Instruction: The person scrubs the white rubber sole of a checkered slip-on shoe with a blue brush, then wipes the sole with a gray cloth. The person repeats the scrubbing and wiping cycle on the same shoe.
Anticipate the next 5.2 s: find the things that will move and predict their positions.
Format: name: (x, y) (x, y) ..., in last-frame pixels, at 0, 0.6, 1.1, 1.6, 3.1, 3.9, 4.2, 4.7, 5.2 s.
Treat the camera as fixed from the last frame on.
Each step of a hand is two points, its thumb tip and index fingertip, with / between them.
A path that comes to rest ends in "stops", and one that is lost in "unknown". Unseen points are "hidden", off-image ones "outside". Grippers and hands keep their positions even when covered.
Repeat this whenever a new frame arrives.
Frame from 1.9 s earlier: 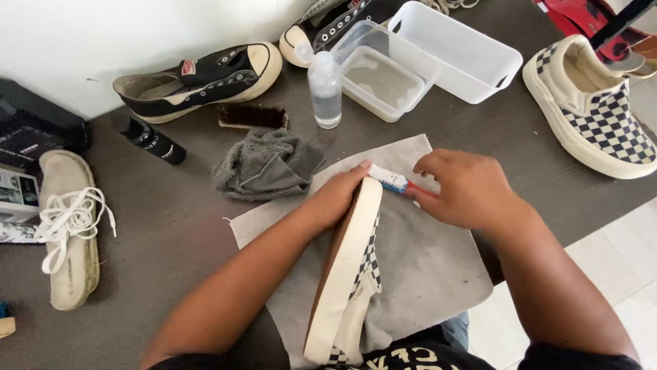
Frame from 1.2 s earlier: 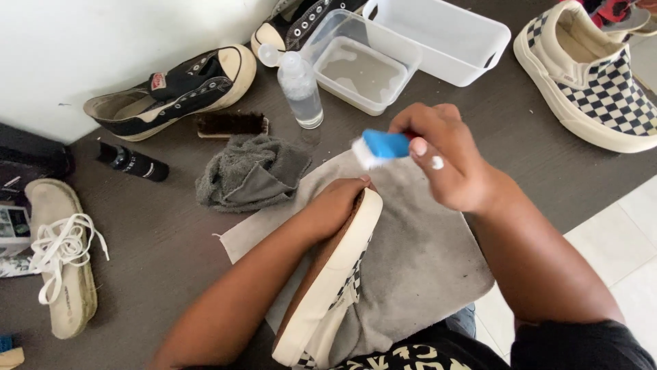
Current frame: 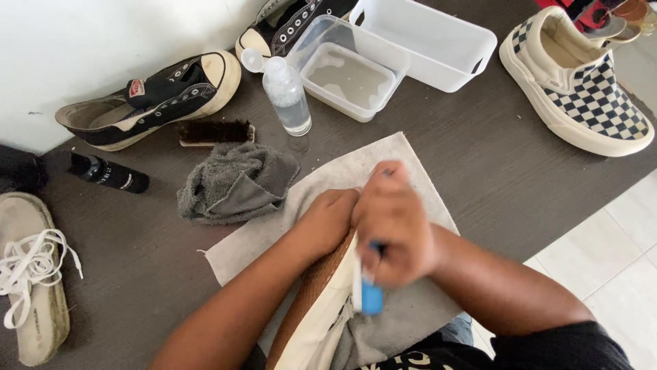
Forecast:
checkered slip-on shoe: (316, 313) (328, 289) (320, 300) (328, 294) (326, 292) (328, 293) (319, 300) (324, 291) (326, 292)
blue and red scrub brush: (370, 283) (390, 198) (373, 287) (387, 252) (387, 250) (385, 218) (373, 280) (386, 212) (377, 253)
right hand: (355, 257)/(365, 249) (385, 161)/(397, 171) (358, 259)/(366, 251) (381, 219)/(383, 220) (372, 223)/(375, 220) (373, 180)/(388, 191) (365, 254)/(367, 245) (397, 190)/(398, 185) (388, 237)/(387, 220)

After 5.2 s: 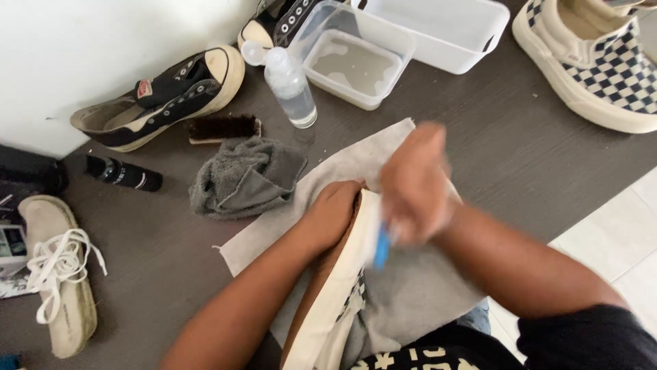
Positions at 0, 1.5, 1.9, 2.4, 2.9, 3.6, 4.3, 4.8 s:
checkered slip-on shoe: (334, 283) (332, 284) (330, 284) (327, 294) (333, 280) (332, 287) (330, 290) (335, 283)
blue and red scrub brush: (381, 243) (387, 214) (382, 222) (373, 270) (387, 205) (379, 246) (370, 257) (383, 204)
right hand: (391, 226)/(391, 209) (376, 174)/(386, 187) (368, 182)/(381, 192) (349, 237)/(367, 228) (377, 167)/(397, 176) (362, 206)/(382, 211) (350, 207)/(373, 216) (374, 163)/(395, 178)

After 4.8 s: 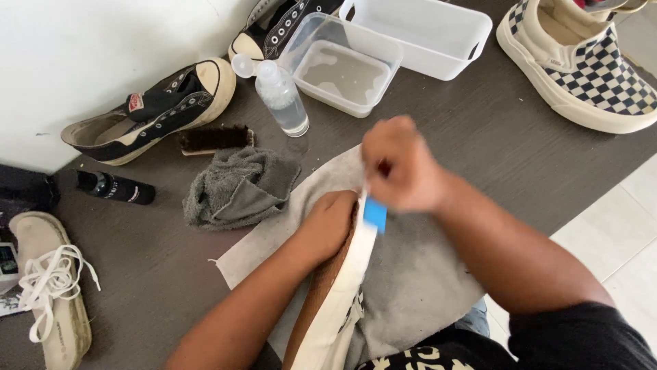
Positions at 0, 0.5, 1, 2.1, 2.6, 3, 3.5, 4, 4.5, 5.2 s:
checkered slip-on shoe: (331, 288) (330, 286) (323, 291) (326, 288) (323, 291) (327, 290) (332, 286) (329, 284) (322, 304) (327, 292)
blue and red scrub brush: (375, 209) (373, 208) (364, 265) (366, 257) (367, 272) (373, 242) (375, 194) (374, 209) (360, 296) (366, 245)
left hand: (352, 191)/(362, 217) (355, 188)/(367, 213) (344, 191)/(361, 211) (345, 193)/(357, 214) (340, 192)/(354, 211) (351, 192)/(361, 213) (353, 186)/(361, 213) (355, 191)/(364, 215) (361, 219)/(360, 206) (349, 194)/(365, 212)
right hand: (364, 168)/(385, 182) (371, 163)/(388, 177) (340, 219)/(362, 224) (368, 235)/(369, 219) (358, 239)/(363, 234) (350, 198)/(374, 205) (368, 156)/(387, 167) (368, 169)/(383, 179) (344, 244)/(358, 249) (353, 194)/(374, 209)

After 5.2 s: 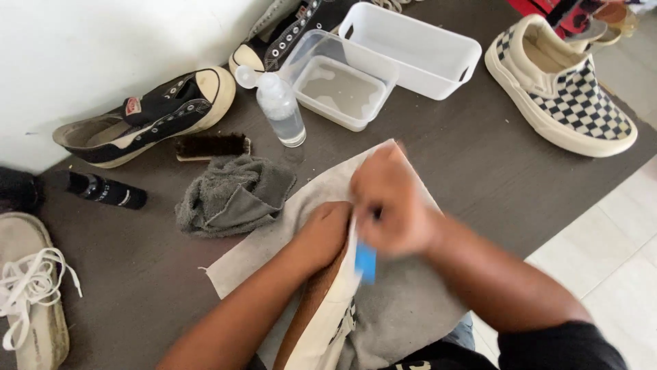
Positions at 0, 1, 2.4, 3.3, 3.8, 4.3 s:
blue and red scrub brush: (365, 255) (372, 209) (362, 286) (375, 198) (370, 240) (366, 276)
left hand: (347, 204)/(361, 223) (350, 202)/(361, 223) (341, 203)/(356, 217) (350, 204)/(357, 227) (351, 202)/(352, 229) (349, 210)/(350, 232)
right hand: (354, 205)/(374, 220) (372, 171)/(389, 180) (353, 248)/(365, 247) (369, 162)/(389, 175) (351, 201)/(372, 205) (338, 235)/(359, 237)

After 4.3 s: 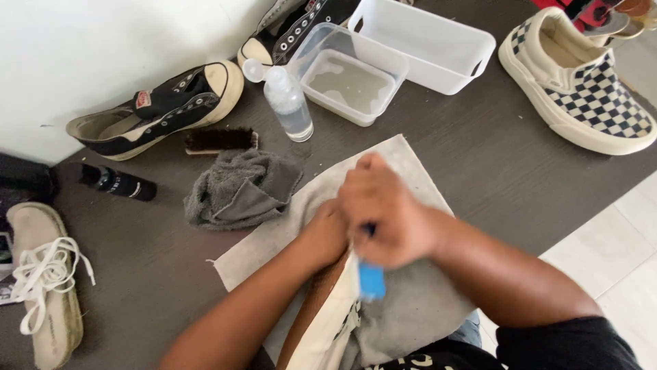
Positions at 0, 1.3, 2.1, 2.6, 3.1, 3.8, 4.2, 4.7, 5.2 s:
checkered slip-on shoe: (324, 304) (332, 292) (330, 295) (326, 292) (325, 294) (324, 301) (326, 296) stops
blue and red scrub brush: (371, 272) (382, 200) (382, 220) (397, 162) (384, 181) (386, 180) stops
dark gray terry cloth: (242, 190) (242, 190) (242, 190) (242, 190) (242, 190) (227, 204) (263, 156) (404, 237) (382, 185)
left hand: (356, 207)/(357, 229) (358, 195)/(364, 219) (356, 193)/(364, 219) (347, 187)/(361, 200) (350, 180)/(357, 190) (347, 196)/(350, 186) (346, 185)/(348, 155) (347, 192)/(350, 209) (348, 190)/(358, 200)
right hand: (344, 231)/(365, 234) (380, 161)/(395, 174) (379, 179)/(394, 191) (412, 139)/(410, 155) (396, 196)/(396, 185) (249, 200)/(230, 181) (289, 148)/(267, 99) (412, 290)/(388, 231) (395, 192)/(378, 152)

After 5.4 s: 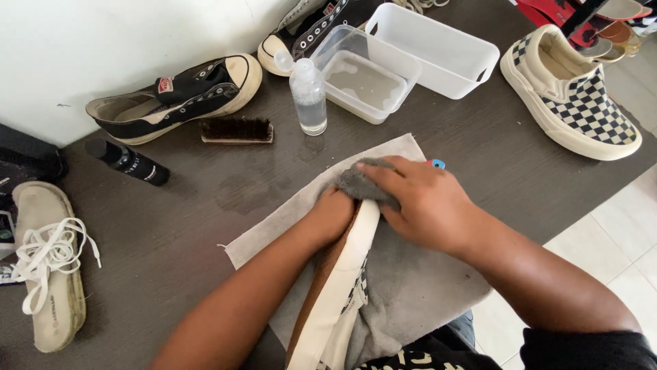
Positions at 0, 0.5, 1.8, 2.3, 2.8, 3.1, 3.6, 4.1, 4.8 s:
checkered slip-on shoe: (335, 284) (329, 297) (332, 283) (332, 293) (330, 298) (335, 272) (335, 288) (325, 302) (344, 282)
dark gray terry cloth: (368, 181) (371, 205) (386, 280) (374, 209) (359, 249) (359, 318) (373, 198) (361, 260) (240, 156)
left hand: (354, 189)/(360, 194) (361, 205)/(359, 191) (359, 180)/(359, 201) (365, 183)/(370, 204) (362, 177)/(361, 209) (358, 177)/(356, 196) (364, 192)/(364, 198) (358, 179)/(358, 199) (339, 171)/(347, 183)
right hand: (386, 203)/(364, 168) (383, 234)/(349, 218) (441, 329)/(401, 307) (368, 267)/(373, 167) (365, 279)/(349, 267) (411, 349)/(357, 329) (379, 218)/(369, 196) (366, 292)/(353, 285) (267, 172)/(222, 147)

